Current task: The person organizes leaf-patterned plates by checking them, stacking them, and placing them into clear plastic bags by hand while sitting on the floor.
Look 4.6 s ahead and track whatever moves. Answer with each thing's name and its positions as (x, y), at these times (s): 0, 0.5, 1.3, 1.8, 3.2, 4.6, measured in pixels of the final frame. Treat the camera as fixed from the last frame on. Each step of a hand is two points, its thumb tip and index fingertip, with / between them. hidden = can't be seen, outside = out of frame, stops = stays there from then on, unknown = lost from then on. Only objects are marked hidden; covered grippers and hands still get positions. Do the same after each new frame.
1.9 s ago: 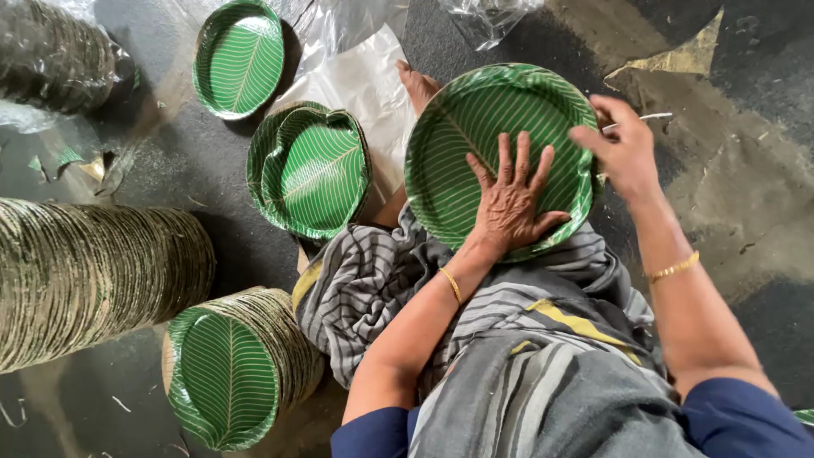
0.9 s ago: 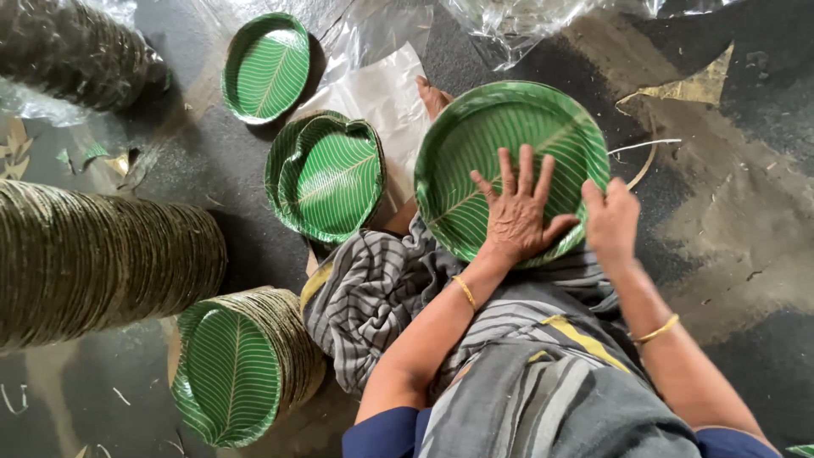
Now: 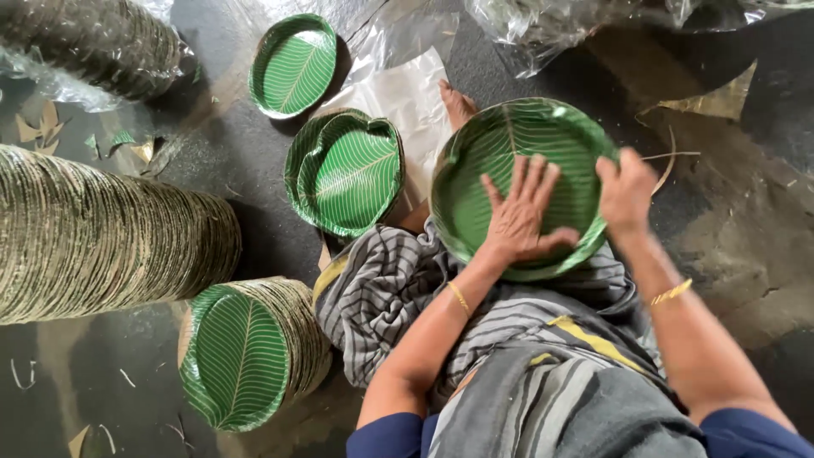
stack of green leaf-patterned plates: (524, 188) (513, 196) (533, 205) (540, 195) (510, 208) (483, 239)
bent green leaf-patterned plates: (345, 172) (345, 172) (345, 172) (345, 172) (299, 154) (756, 123)
left hand: (578, 237)/(552, 165) (578, 243)/(558, 178) (586, 272)/(583, 202) (531, 196)/(478, 161) (329, 173)/(315, 164) (606, 3)/outside
right hand: (600, 158)/(615, 174) (567, 151)/(587, 156) (570, 137)/(583, 133) (600, 196)/(590, 163) (563, 252)/(554, 223) (547, 270)/(528, 244)

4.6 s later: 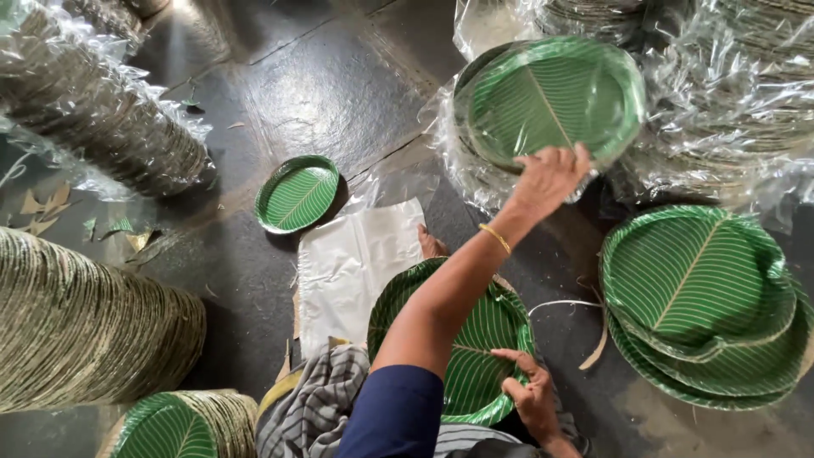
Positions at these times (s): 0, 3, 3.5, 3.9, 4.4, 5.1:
stack of green leaf-patterned plates: (455, 341) hidden (536, 305) (497, 301) (415, 294) (414, 296)
small bunch of green leaf-patterned plates: (163, 430) (192, 403) (311, 288) (408, 316) (304, 354) (315, 361)
left hand: (566, 167)/(579, 140) (291, 366)/(287, 369) (378, 373)/(381, 361) (462, 412)/(457, 402) (401, 356)/(400, 333) (304, 399)/(305, 370)

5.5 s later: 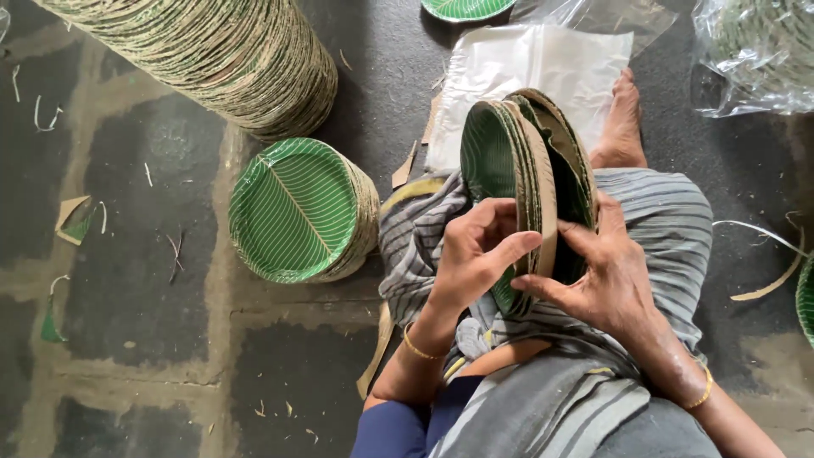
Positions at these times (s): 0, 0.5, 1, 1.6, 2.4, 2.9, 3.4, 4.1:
stack of green leaf-patterned plates: (557, 178) (560, 183) (540, 177) (650, 221) (633, 233) (651, 227) (665, 223) (677, 222)
small bunch of green leaf-patterned plates: (506, 197) (512, 199) (486, 188) (631, 128) hidden hidden hidden hidden
left hand: (530, 240)/(527, 209) (525, 235)/(536, 219) (487, 224)/(486, 203) (543, 230)/(552, 212) (554, 202)/(555, 174) (612, 223)/(634, 173) (680, 272)/(697, 218) (603, 190)/(598, 168)
right hand: (521, 285)/(545, 216) (536, 260)/(554, 233) (516, 262)/(538, 222) (698, 258)/(720, 205) (755, 210)/(722, 202) (747, 186)/(734, 170) unknown

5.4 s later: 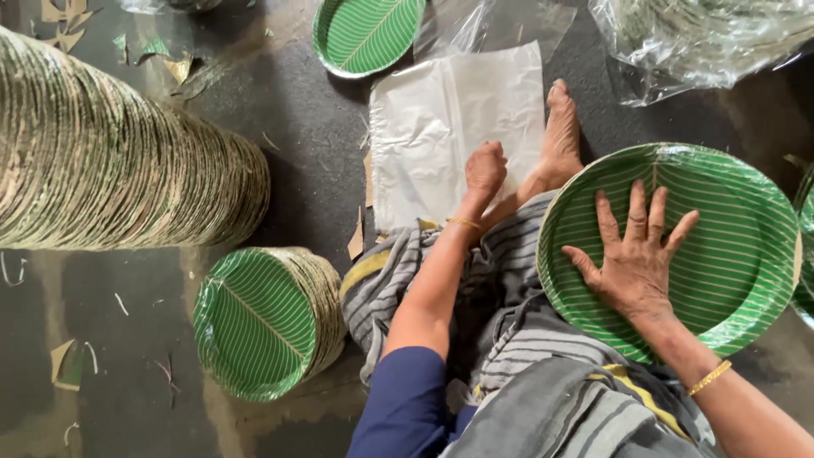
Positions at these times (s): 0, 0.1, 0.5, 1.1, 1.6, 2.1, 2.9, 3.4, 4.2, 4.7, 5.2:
stack of green leaf-patterned plates: (669, 252) (670, 247) (659, 234) (643, 272) (639, 287) (744, 292) stops
clear plastic bag: hidden hidden (453, 130) (445, 151) (400, 158) (579, 219) (585, 240) (587, 247) (574, 239) (581, 246) (581, 232)
left hand: (503, 156)/(501, 156) (510, 160)/(503, 156) (510, 158)/(506, 152) (501, 173)/(499, 172) (389, 149)/(393, 151) (647, 317)/(650, 265) (639, 317)/(651, 292) (658, 243)/(667, 177) (669, 268)/(670, 252) (659, 279)/(637, 272) (515, 197)/(524, 200)
right hand: (566, 252)/(600, 192) (564, 251)/(600, 192) (559, 248)/(595, 190) (552, 259)/(581, 203) (545, 258)/(570, 206) (756, 214)/(673, 207) (662, 237)/(659, 242) (655, 261)/(657, 245) (662, 254)/(663, 267) (674, 252)/(655, 260) (703, 247)/(687, 259)

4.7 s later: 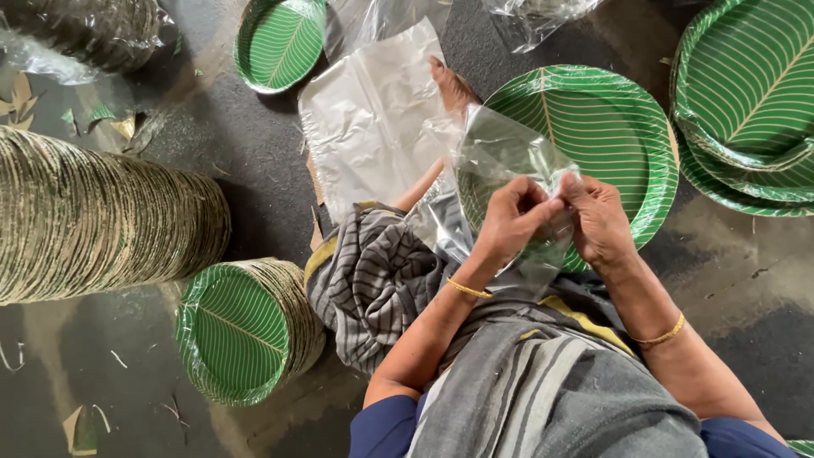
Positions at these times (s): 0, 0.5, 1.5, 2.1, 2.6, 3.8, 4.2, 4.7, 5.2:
stack of green leaf-patterned plates: (568, 168) (568, 168) (568, 168) (568, 168) (568, 168) (558, 135) (546, 148) outside hidden
clear plastic bag: (502, 197) (500, 184) (520, 125) (538, 33) (548, 101) (559, 137) (546, 153) outside hidden
left hand: (560, 207)/(542, 207) (418, 162)/(426, 163) (410, 203)/(427, 194) (429, 108)/(429, 65) (443, 161)/(448, 159) (443, 167)/(428, 185) (431, 240)/(421, 242) (440, 303)/(429, 298) (367, 279)/(362, 283)
right hand: (567, 181)/(555, 192) (596, 171)/(587, 185) (611, 126)/(603, 97) (626, 95)/(624, 77) (642, 145)/(635, 128) (708, 117)/(709, 101) (663, 195)/(674, 163) (631, 51)/(615, 46) (519, 168)/(511, 172)

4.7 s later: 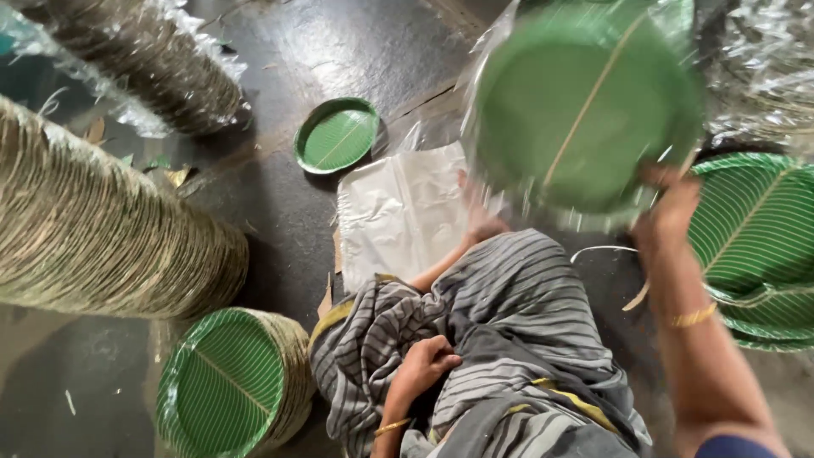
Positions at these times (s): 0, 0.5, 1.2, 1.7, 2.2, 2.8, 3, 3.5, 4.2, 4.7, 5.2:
stack of green leaf-patterned plates: (585, 108) hidden hidden hidden hidden (648, 39) stops
bent green leaf-patterned plates: (757, 229) (757, 229) (757, 229) (757, 229) (757, 229) (757, 229) (757, 229) (729, 256) (692, 238) (702, 241) (719, 216)
clear plastic bag: (581, 114) hidden hidden hidden hidden hidden hidden outside stops
small bunch of green leaf-patterned plates: (220, 384) (220, 384) (242, 326) (469, 281) (553, 284) (493, 294) (452, 292) (408, 330) (367, 306) (385, 302) (476, 314)
left hand: (459, 361)/(448, 355) (397, 320)/(392, 323) (279, 339)/(279, 344) (501, 299)/(507, 293) (462, 371)/(484, 362) (364, 248)/(368, 242) (462, 244)/(458, 226) (687, 377)/(720, 339) (667, 335)/(676, 321) (676, 298)/(678, 298) (661, 254)/(665, 261)
right hand: (662, 170)/(648, 164) (553, 248)/(543, 251) (502, 293)/(489, 276) (557, 283)/(501, 232) (697, 255)/(691, 215) (554, 343)/(542, 303) (499, 327)/(485, 296) (462, 372)/(447, 331) (474, 374)/(459, 362) (483, 368)/(468, 358) (534, 344)/(535, 304)

